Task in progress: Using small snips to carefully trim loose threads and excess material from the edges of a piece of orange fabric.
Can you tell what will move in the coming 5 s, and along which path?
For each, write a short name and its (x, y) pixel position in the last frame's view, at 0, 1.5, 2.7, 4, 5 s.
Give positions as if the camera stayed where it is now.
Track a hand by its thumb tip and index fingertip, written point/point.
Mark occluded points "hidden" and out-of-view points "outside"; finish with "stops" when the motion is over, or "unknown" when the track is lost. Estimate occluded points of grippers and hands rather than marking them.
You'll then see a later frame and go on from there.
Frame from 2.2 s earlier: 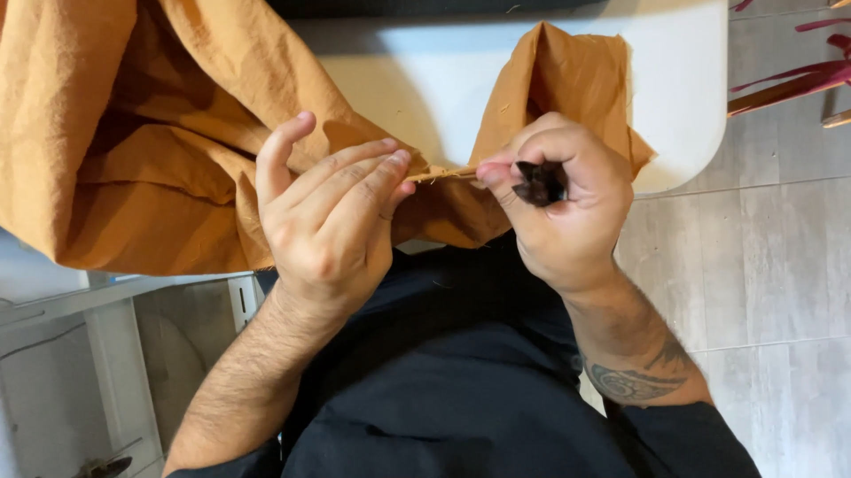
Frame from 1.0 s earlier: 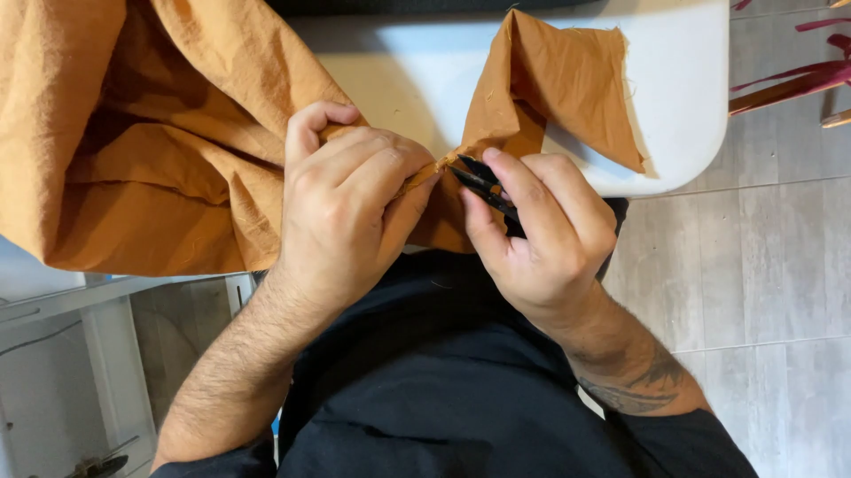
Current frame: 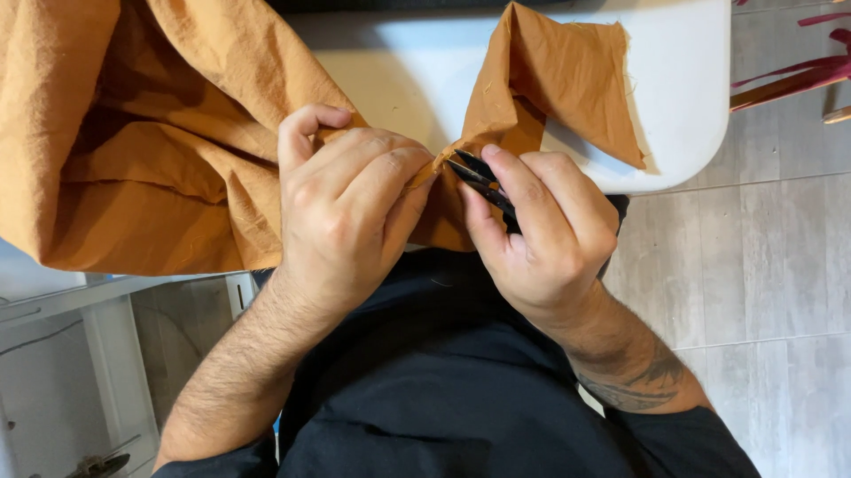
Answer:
small black thread snips: (483, 181) (545, 192) (472, 182) (440, 163) (509, 152)
left hand: (428, 156)/(424, 167) (386, 163)/(396, 163) (413, 162)/(409, 181) (416, 164)/(410, 191) (401, 174)/(411, 197)
right hand: (477, 173)/(491, 150) (480, 180)/(530, 187) (444, 195)/(465, 131) (434, 174)/(452, 132) (458, 170)/(485, 128)

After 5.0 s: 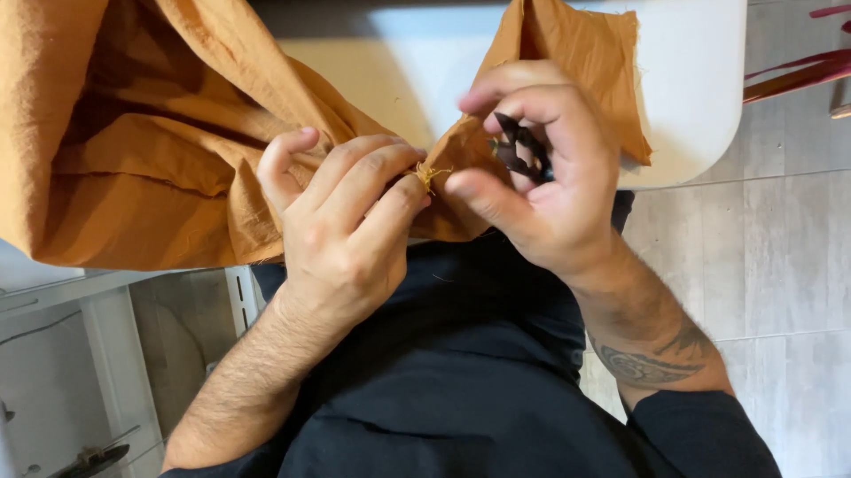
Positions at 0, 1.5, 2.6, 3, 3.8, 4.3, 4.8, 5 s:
orange fabric: (226, 139) (222, 131) (221, 127) (210, 121) (232, 121) (229, 127) stops
small black thread snips: (521, 149) (472, 170) (505, 172) (576, 155) (546, 141) (475, 151) stops
left hand: (408, 170)/(417, 194) (443, 157)/(402, 189) (446, 163)/(404, 195) (407, 139)/(372, 163) (428, 137)/(411, 163) (432, 139)/(410, 172) stops
right hand: (468, 167)/(496, 123) (464, 177)/(476, 133) (457, 181)/(485, 123) (513, 132)/(533, 123) (501, 142)/(532, 93) (465, 141)/(480, 114) (470, 137)/(485, 114) (474, 137)/(485, 114)

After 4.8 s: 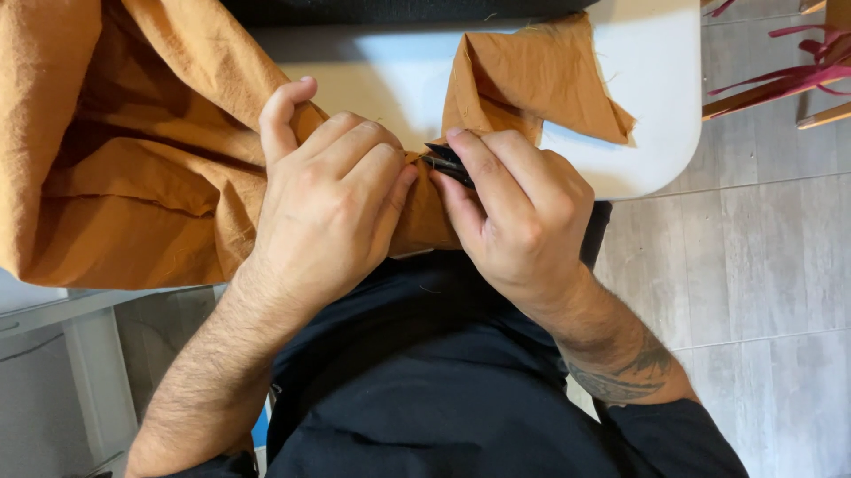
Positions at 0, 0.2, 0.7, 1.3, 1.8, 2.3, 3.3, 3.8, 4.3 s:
orange fabric: (210, 151) (210, 150) (210, 151) (192, 155) (191, 155) stops
small black thread snips: (449, 163) (450, 162) (443, 155) (485, 168) (508, 163) (525, 172) (450, 163) (445, 152) (521, 120)
left hand: (407, 155)/(388, 187) (406, 156)/(386, 187) (403, 158)/(390, 188) (401, 165)/(381, 192) (364, 150)/(353, 168) (404, 125)/(384, 169) (398, 158)/(392, 170) (409, 156)/(391, 182) (395, 166)/(391, 180)
right hand: (442, 154)/(455, 133) (445, 154)/(455, 133) (443, 147)/(448, 136) (437, 174)/(458, 102) (448, 158)/(456, 101) (472, 157)/(485, 166) (435, 153)/(454, 141) (433, 142)/(453, 137) (488, 126)/(503, 112)

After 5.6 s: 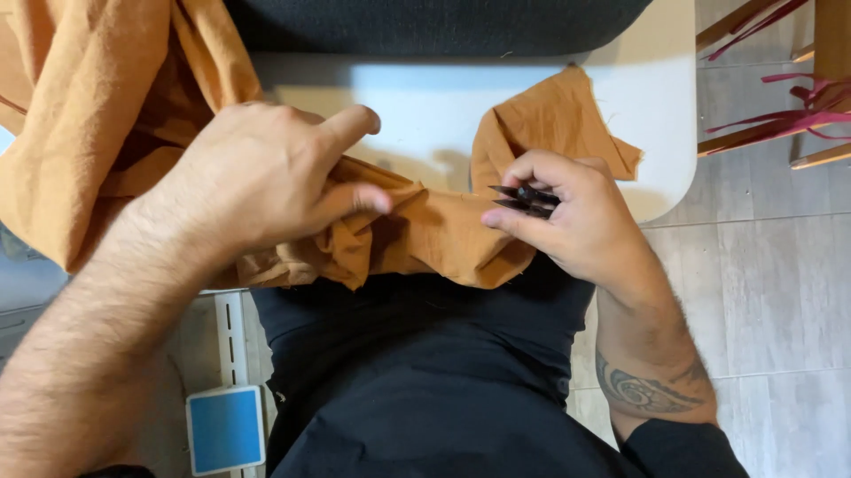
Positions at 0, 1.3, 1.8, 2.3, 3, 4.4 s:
orange fabric: (179, 113) (348, 116) outside (295, 52) (309, 79) (419, 73)
small black thread snips: (527, 200) outside outside (621, 239) (625, 225) (513, 257)
right hand: (481, 217)/(504, 197) outside outside (575, 222)/(593, 227) (595, 190)/(614, 202) (535, 264)/(497, 238)

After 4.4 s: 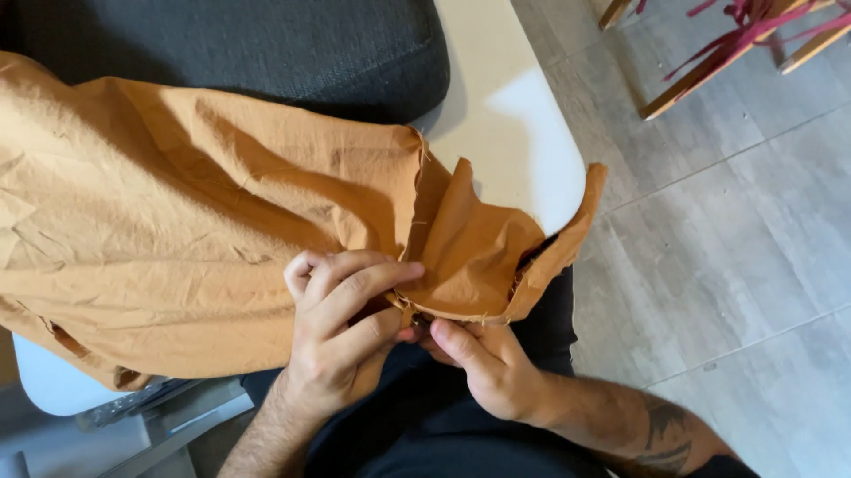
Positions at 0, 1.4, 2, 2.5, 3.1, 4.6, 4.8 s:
orange fabric: (239, 226) (220, 236) (217, 241) (220, 230) (208, 232) (217, 240) (218, 238)
small black thread snips: (423, 323) (488, 282) (508, 265) (494, 263) (448, 313) (460, 307) (463, 307)
left hand: (406, 325)/(391, 332) (396, 323)/(392, 344) (432, 291)/(412, 322) (424, 324)/(415, 329) (429, 330)/(417, 333) (435, 339)/(404, 341) (437, 341)/(406, 343)
right hand: (440, 325)/(407, 308) (452, 273)/(476, 309) (470, 261)/(497, 289) (482, 266)/(465, 291) (457, 311)/(468, 339) (460, 304)/(453, 310) (459, 306)/(456, 311)

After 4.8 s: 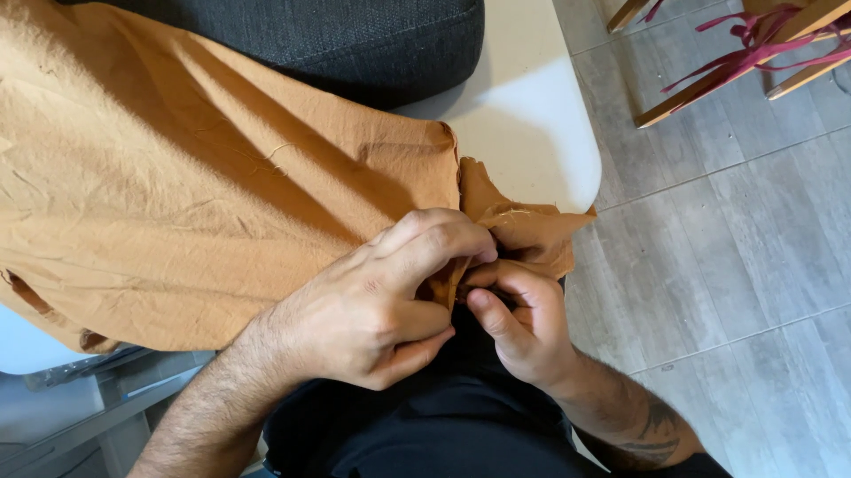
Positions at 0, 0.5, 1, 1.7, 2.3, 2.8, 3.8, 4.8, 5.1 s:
orange fabric: (233, 194) (233, 194) (250, 192) (260, 190) (259, 193) (266, 193) (275, 193) (269, 199) (263, 199)
small black thread snips: (475, 293) (481, 284) (544, 230) (559, 208) (468, 290) (503, 298) (503, 293) (530, 258) (533, 221)
left hand: (461, 327)/(423, 325) (477, 286)/(420, 277) (435, 278)/(417, 285) (450, 311)/(425, 320) (450, 303)/(454, 298) (450, 302)/(446, 303) (444, 313)/(425, 323) (439, 261)/(449, 219) (403, 270)/(430, 218)
right hand: (474, 292)/(464, 297) (494, 289)/(473, 291) (494, 221)/(524, 241) (545, 221)/(520, 218) (474, 292)/(462, 309) (470, 288)/(475, 314) (476, 286)/(468, 300) (498, 252)/(541, 212) (495, 197)/(496, 196)

